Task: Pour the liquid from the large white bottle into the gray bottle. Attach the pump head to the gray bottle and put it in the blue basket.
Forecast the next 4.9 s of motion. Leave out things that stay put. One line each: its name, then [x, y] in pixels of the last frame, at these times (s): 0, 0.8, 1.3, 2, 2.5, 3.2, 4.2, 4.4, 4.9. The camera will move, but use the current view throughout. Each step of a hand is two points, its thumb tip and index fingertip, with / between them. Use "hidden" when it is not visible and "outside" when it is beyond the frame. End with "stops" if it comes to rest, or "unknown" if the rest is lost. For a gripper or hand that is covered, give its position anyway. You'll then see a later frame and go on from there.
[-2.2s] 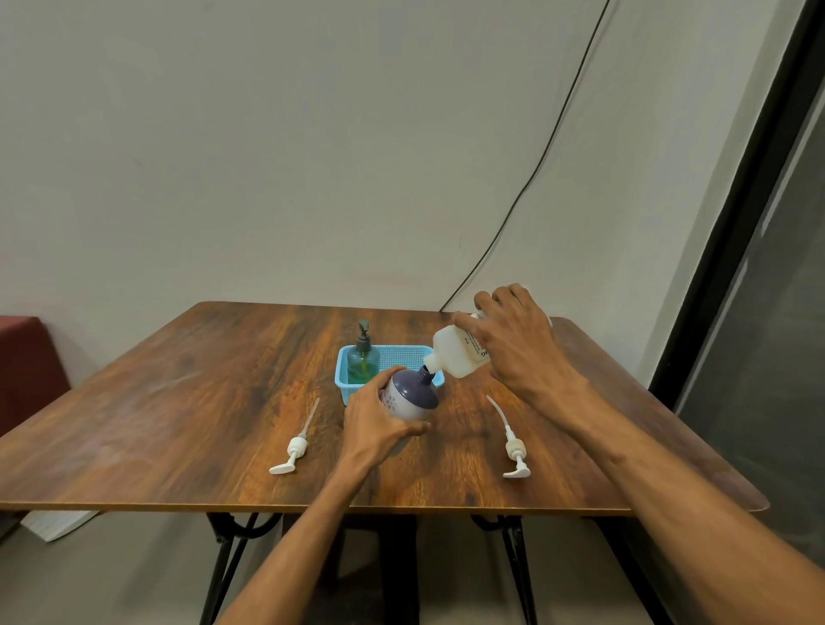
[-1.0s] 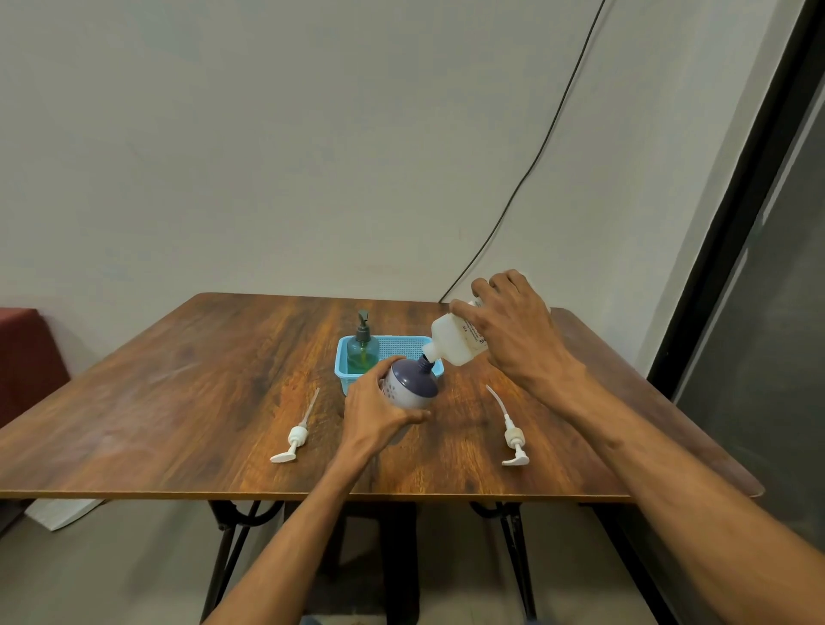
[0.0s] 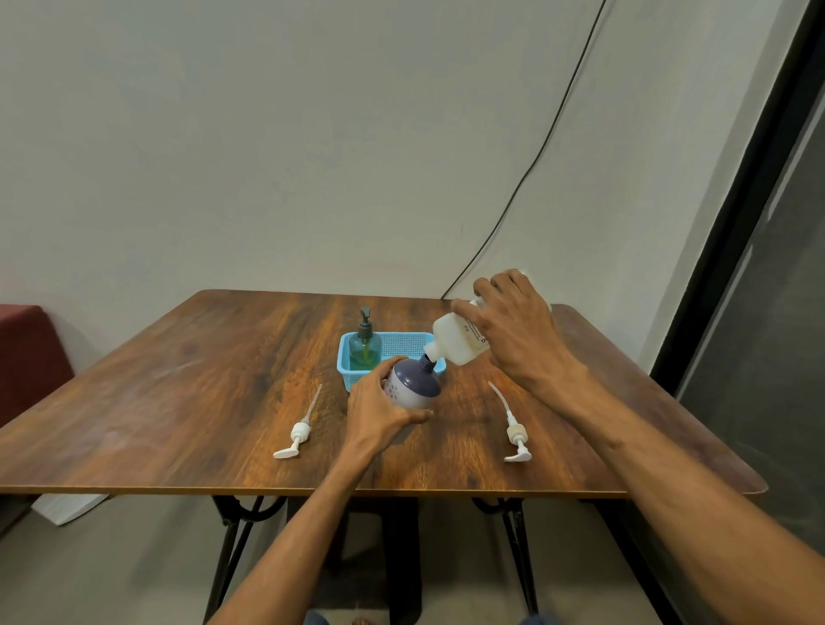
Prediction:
gray bottle with dark purple top: [410, 388] [408, 388] [412, 407] stops
large white bottle: [468, 334] [478, 369] [484, 393] stops
white pump head with tube: [300, 432] [300, 432] [300, 432] [300, 432] [300, 432] [301, 431] [366, 329] [382, 317] [402, 324]
left hand: [435, 413]/[403, 363] [435, 406]/[397, 361] [439, 416]/[396, 376] [439, 419]/[395, 379] [407, 410]/[372, 372] [318, 436]/[301, 419] [379, 332]/[364, 330] [395, 324]/[382, 316] [415, 336]/[395, 333]
right hand: [489, 330]/[464, 302] [467, 396]/[488, 348] [462, 408]/[503, 373] [455, 415]/[505, 374] [452, 404]/[486, 382] [383, 422]/[431, 388] stops

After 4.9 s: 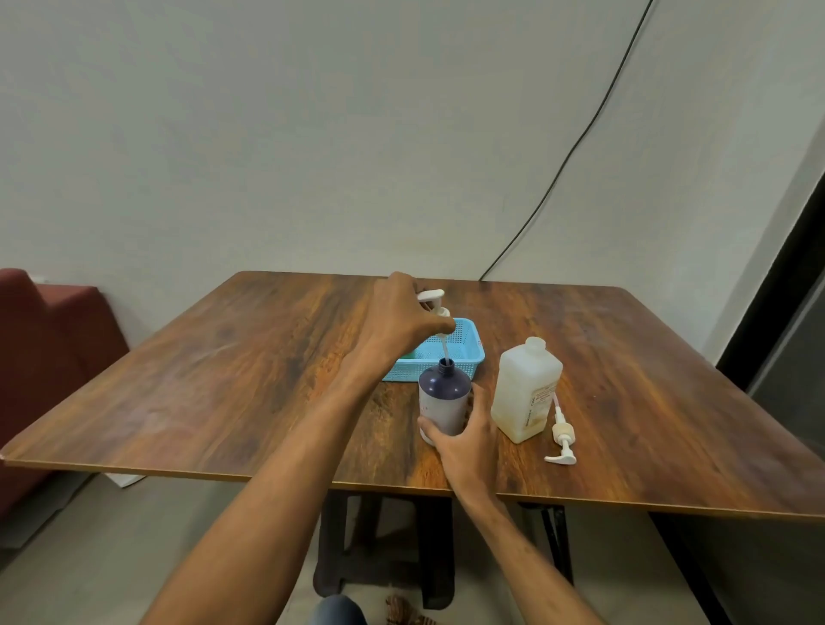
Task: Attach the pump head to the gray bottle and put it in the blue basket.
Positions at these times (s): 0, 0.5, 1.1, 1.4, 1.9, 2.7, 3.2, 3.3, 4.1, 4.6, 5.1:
white pump head with tube: [438, 312] [445, 334] [445, 348] [447, 353] stops
left hand: [452, 324]/[430, 321] [459, 346]/[436, 338] [462, 366]/[441, 355] [462, 363]/[443, 361] [454, 359]/[453, 356] [457, 362]/[448, 347] [455, 365]/[449, 343] [462, 360]/[442, 344] [463, 362]/[446, 350] [461, 360]/[444, 342] [454, 361]/[456, 347]

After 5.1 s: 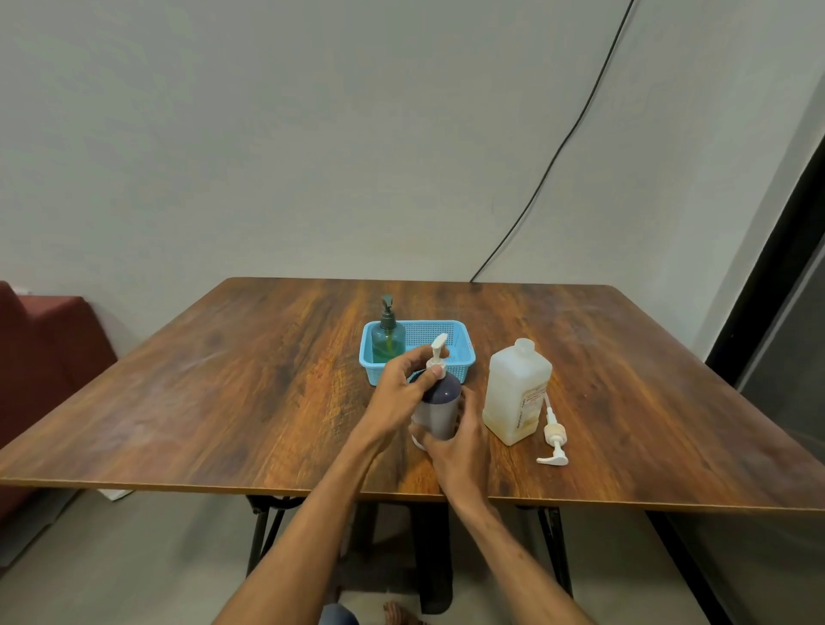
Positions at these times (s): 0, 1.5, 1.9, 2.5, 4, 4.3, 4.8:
gray bottle with dark purple top: [438, 410] [439, 410] [439, 409] [440, 409] [437, 338] [437, 324] [434, 331]
white pump head with tube: [436, 361] [435, 361] [436, 363] [436, 363] [442, 296] [440, 283] [436, 300]
left hand: [442, 366]/[444, 351] [447, 366]/[434, 350] [440, 367]/[439, 354] [445, 369]/[437, 352] [392, 337]/[384, 320] [385, 334]/[383, 317] [378, 338]/[378, 322]
right hand: [408, 423]/[454, 384] [411, 423]/[454, 385] [409, 423]/[453, 385] [409, 425]/[453, 384] [413, 355]/[452, 320] [416, 337]/[453, 309] [415, 349]/[445, 319]

